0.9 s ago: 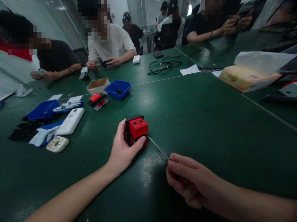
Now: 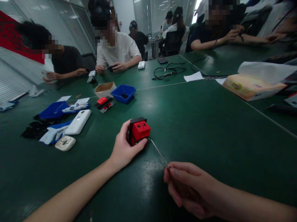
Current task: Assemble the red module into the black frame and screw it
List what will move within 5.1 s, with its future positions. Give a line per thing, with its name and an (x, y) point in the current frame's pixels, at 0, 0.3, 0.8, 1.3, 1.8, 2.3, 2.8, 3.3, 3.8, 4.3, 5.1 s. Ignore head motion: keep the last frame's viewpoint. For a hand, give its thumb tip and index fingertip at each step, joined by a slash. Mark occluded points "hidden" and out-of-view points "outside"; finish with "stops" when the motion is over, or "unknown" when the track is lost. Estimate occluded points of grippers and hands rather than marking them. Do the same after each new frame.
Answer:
assembled red module in black frame: (139, 131) (118, 121) (99, 117) (106, 116) (103, 121) stops
small screwdriver: (167, 165) (165, 169) (164, 169) (161, 170) (163, 170) (169, 146) (173, 137) (178, 144) (174, 139) (174, 140) (177, 132)
black rectangular frame: (104, 105) (104, 105) (104, 105) (104, 105) (108, 101) (107, 96) (159, 149) (178, 159) (182, 159) stops
red and grey module: (103, 101) (103, 101) (103, 101) (103, 101) (103, 101) (103, 101) (103, 101) (103, 101) (108, 102) (110, 102) (124, 103)
left hand: (146, 137)/(136, 120) (117, 127)/(116, 113) (103, 121)/(93, 112) (102, 116)/(92, 112) (117, 100)/(103, 94) (113, 97)/(103, 93) (160, 139)/(167, 151) (141, 127)/(144, 127) (111, 99)/(111, 95) (112, 103)/(111, 97) (127, 104)/(125, 99)
right hand: (166, 167)/(166, 182) (167, 173)/(165, 186) (168, 173)/(165, 183) (168, 178)/(165, 186) (169, 176)/(166, 187) (171, 153)/(170, 160) (170, 148)/(165, 137) (180, 145)/(171, 140) (181, 141)/(175, 142) (180, 142)/(175, 144) (179, 136)/(176, 139)

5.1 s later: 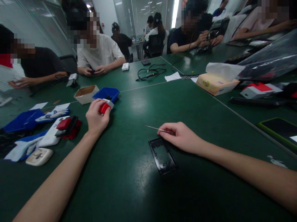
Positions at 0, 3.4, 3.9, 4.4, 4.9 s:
small screwdriver: (161, 130) (174, 157) stops
red and grey module: (105, 107) (142, 156) stops
small black clip: hidden (104, 113) (119, 128) (123, 130) hidden
left hand: (109, 108)/(107, 103) (108, 112)/(108, 111) (125, 129)/(122, 118) (128, 136)/(128, 121) (132, 153)/(141, 139)

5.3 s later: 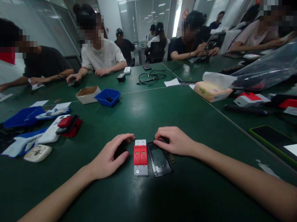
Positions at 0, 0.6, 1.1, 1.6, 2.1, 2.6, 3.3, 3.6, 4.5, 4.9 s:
red and grey module: (141, 157) (145, 153) (146, 156) (146, 160) (146, 154) stops
small black clip: hidden hidden hidden hidden hidden hidden (125, 152) (126, 150) (130, 145) (127, 136)
left hand: (130, 153)/(135, 136) (147, 173)/(144, 136) (147, 176)/(144, 137) (144, 178)/(143, 141) (145, 177)/(145, 139) (144, 163)/(145, 144) (123, 161)/(131, 146) (128, 156)/(127, 148) (129, 148)/(131, 146) (128, 138)/(129, 131)

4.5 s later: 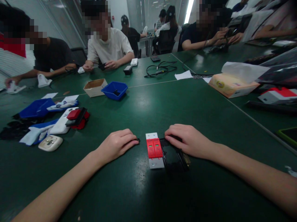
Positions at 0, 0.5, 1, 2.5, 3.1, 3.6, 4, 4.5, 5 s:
black rectangular frame: (174, 155) (174, 155) (176, 154) (183, 131) (184, 129) (182, 129) (180, 135) (183, 137) (182, 134)
small black clip: (137, 140) (135, 131) (135, 135) hidden hidden hidden hidden hidden hidden
left hand: (136, 142)/(138, 141) (136, 133)/(137, 126) (133, 133)/(137, 133) (140, 143)/(145, 141) (139, 143)/(144, 141) (139, 143)/(144, 142) (138, 142)/(144, 139) (154, 184)/(146, 127) (151, 178)/(149, 133)
right hand: (166, 138)/(166, 141) (167, 138)/(166, 141) (166, 140)/(166, 142) (176, 117)/(173, 118) (179, 114)/(174, 117) (178, 111)/(172, 115) (177, 115)/(171, 119) (178, 117)/(171, 121) (179, 117)/(172, 122)

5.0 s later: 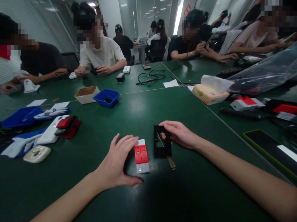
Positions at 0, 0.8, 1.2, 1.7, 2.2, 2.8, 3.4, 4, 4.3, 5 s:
black rectangular frame: (162, 141) (163, 143) (162, 141) (162, 144) (172, 149) (164, 149) (162, 152) (160, 150) (160, 155) (160, 137)
red and grey module: (142, 155) (142, 155) (142, 155) (142, 155) (142, 155) (142, 155) (146, 159) (147, 165) stops
left hand: (140, 182)/(137, 139) (134, 177)/(130, 143) (138, 175)/(133, 140) (140, 174)/(136, 140) (138, 176)/(132, 140) (145, 174)/(137, 136) (146, 182)/(142, 138) (145, 191)/(145, 144) (146, 189)/(144, 144) (143, 187)/(143, 144)
right hand: (163, 124)/(158, 128) (163, 129)/(160, 132) (165, 128)/(161, 130) (163, 129)/(160, 131) (175, 135)/(169, 139) (167, 134)/(163, 136) (162, 138)/(158, 140) (159, 133)/(154, 138) (157, 135)/(153, 139) (158, 151)/(155, 149)

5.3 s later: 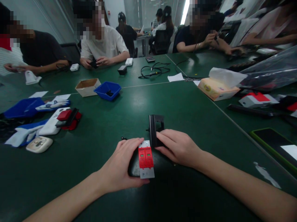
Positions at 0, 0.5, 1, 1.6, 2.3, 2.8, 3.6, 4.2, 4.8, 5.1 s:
black rectangular frame: (157, 131) (154, 132) (155, 137) (159, 141) (156, 142) (147, 143) (159, 140) (156, 145) (151, 162) (152, 156)
red and grey module: (146, 158) (145, 157) (145, 159) (146, 161) (146, 166) (142, 167) (146, 158) (146, 159) (144, 158) (145, 162)
left hand: (142, 179)/(144, 139) (142, 178)/(143, 140) (143, 181)/(142, 141) (142, 182)/(143, 143) (142, 188)/(136, 146) (138, 187)/(134, 146) (143, 177)/(141, 140) (141, 179)/(141, 141) (141, 181)/(141, 140) (141, 185)/(143, 141)
right hand: (157, 147)/(152, 136) (159, 147)/(152, 137) (162, 152)/(154, 143) (169, 156)/(159, 148) (164, 157)/(156, 149) (154, 160)/(146, 149) (165, 156)/(157, 146) (161, 155)/(165, 151) (162, 173)/(150, 167) (164, 173)/(150, 165)

